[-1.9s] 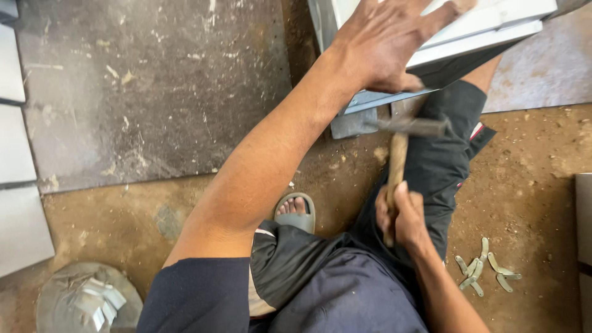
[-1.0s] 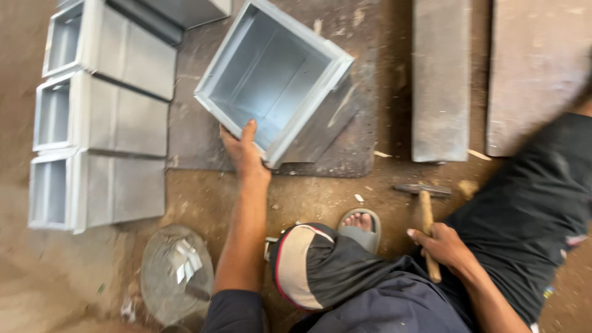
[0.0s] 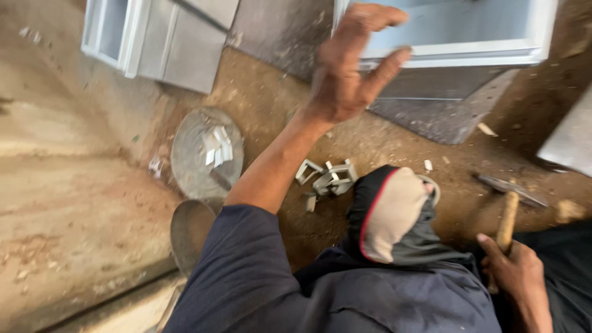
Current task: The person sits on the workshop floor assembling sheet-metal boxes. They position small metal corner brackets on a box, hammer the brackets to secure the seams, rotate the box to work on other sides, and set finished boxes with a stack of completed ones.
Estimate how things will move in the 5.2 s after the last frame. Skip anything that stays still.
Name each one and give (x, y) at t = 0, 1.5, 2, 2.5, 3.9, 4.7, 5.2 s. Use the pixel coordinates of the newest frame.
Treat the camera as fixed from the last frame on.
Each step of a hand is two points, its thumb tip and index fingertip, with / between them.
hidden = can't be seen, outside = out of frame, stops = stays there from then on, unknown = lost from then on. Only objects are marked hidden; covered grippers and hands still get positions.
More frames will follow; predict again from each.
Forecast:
open sheet-metal box: (444, 46) (444, 46) (444, 46) (444, 46) outside outside (476, 3)
wooden-handled hammer: (506, 227) hidden (529, 204) (529, 204) (529, 204) (525, 218) (566, 142)
L-shaped metal corner bracket: hidden (514, 160) (474, 174) (468, 178) (566, 82) (591, 70) outside
left hand: (397, 58)/(389, 31) (492, 168)/(484, 166) (474, 148)/(470, 160) (481, 150)/(483, 139) (532, 104)/outside (544, 90)/outside (567, 74)/outside
right hand: (481, 238)/(491, 259) (513, 172)/(509, 163) (475, 185)/(480, 173) (488, 185)/(477, 180) (578, 87)/(591, 65) (509, 218)/(499, 224) (571, 138)/(513, 151)

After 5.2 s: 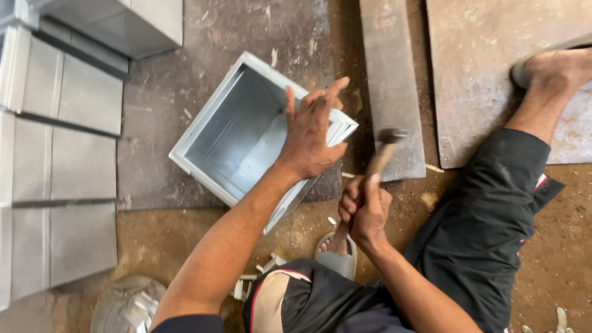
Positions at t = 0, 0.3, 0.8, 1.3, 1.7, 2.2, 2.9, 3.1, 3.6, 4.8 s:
open sheet-metal box: (259, 139) (256, 140) (256, 142) (254, 145) (250, 149) (253, 145) (251, 129) (261, 141) (290, 170) (346, 94)
wooden-handled hammer: (368, 180) (376, 168) (381, 145) (382, 140) (358, 158) (400, 249) (387, 248) stops
L-shaped metal corner bracket: (348, 126) (342, 118) (338, 114) (332, 112) (324, 109) (330, 109) (342, 138) (353, 146) (376, 164) hidden
left hand: (341, 145)/(343, 80) (337, 137)/(337, 73) (334, 134)/(333, 74) (332, 130)/(330, 74) (331, 129)/(327, 78) (332, 129)/(330, 80) (343, 148)/(360, 105) (353, 168)/(383, 116) (302, 121)/(290, 57) (477, 99)/(453, 86)
right hand: (372, 174)/(354, 196) (379, 160)/(363, 185) (386, 137)/(373, 166) (380, 137)/(372, 165) (362, 141)/(360, 172) (387, 248)/(402, 261) (349, 134)/(350, 131) (367, 154)/(374, 147) (371, 173)/(383, 168) (411, 155)/(415, 143)

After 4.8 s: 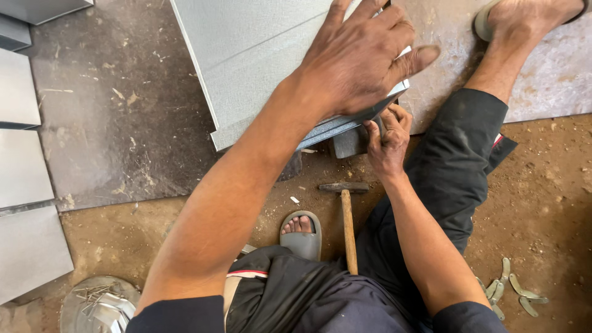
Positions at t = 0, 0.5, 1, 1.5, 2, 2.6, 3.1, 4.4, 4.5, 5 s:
open sheet-metal box: (287, 60) (299, 48) (291, 59) (288, 74) (290, 81) (290, 81) (286, 79) (288, 75) (289, 80) (287, 73)
wooden-handled hammer: (349, 225) (349, 225) (381, 187) (380, 154) (381, 157) (380, 156) (383, 156) (371, 152) (381, 159) (377, 151)
left hand: (426, 64)/(403, 47) (439, 43)/(419, 30) (439, 38)/(420, 29) (439, 42)/(408, 45) (446, 41)/(413, 37) (442, 38)/(408, 38) (438, 39)/(406, 42) (445, 35)/(418, 32) (447, 35)/(420, 28) (441, 34)/(414, 34)
right hand: (367, 123)/(371, 110) (357, 208)/(373, 199) (377, 202)/(388, 212) (384, 161)/(384, 181) (381, 162)/(382, 179) (381, 160)/(385, 177) (382, 160)/(384, 178) (380, 163)/(383, 179) stops

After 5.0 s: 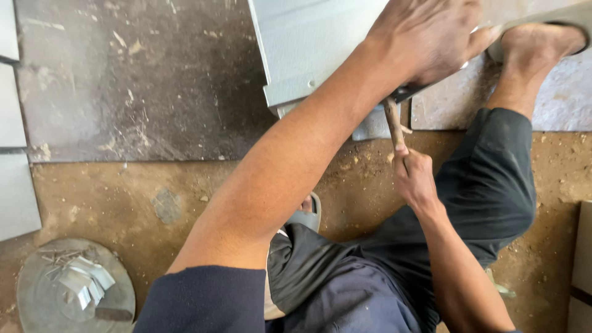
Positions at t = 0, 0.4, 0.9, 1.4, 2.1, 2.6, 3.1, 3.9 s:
open sheet-metal box: (326, 44) (328, 19) (348, 7) (330, 16) (428, 26) (495, 61) (492, 58) (486, 54)
wooden-handled hammer: (398, 139) (367, 201) (366, 203) (366, 203) (366, 203) (362, 197) (346, 179) (360, 173)
left hand: (493, 29)/(461, 26) (472, 36)/(451, 26) (429, 56)/outside (295, 130)/(258, 97) (424, 94)/(509, 19) (458, 80)/(548, 22) unknown
right hand: (395, 151)/(393, 173) (358, 207)/(371, 214) (423, 82)/(423, 79) (429, 82)/(432, 60) (458, 102)/(451, 95) (340, 202)/(345, 212) (326, 178)/(336, 192) (335, 170)/(344, 183)

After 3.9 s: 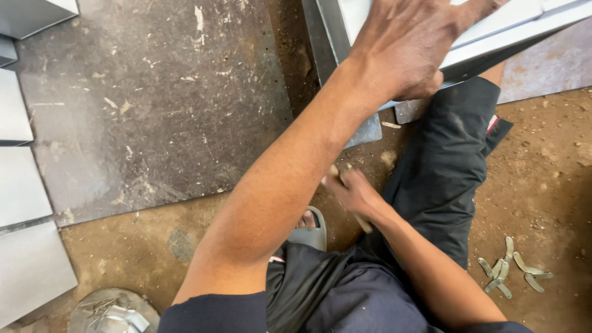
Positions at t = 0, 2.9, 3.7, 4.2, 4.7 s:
open sheet-metal box: (439, 42) hidden (440, 41) (434, 46) (436, 9)
wooden-handled hammer: (342, 185) (408, 147) (397, 138) (393, 138) (409, 154)
right hand: (327, 181)/(339, 192) (401, 148)/(401, 167) (395, 149)/(399, 167) (395, 147)/(399, 166) (397, 166)/(397, 191)

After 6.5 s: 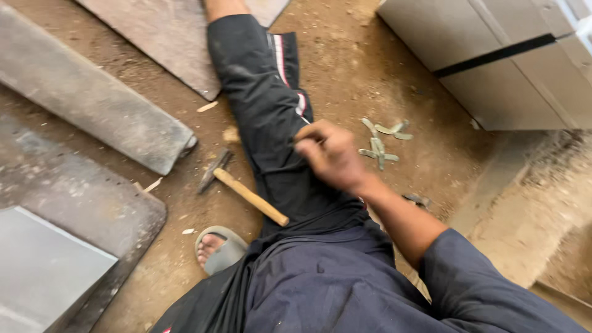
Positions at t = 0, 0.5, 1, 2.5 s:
curved flat metal strip: hidden (384, 136) (364, 119) hidden
right hand: (307, 151)/(307, 143) (386, 134)/(386, 131) (362, 111)/(363, 109) (191, 196)/(193, 199)

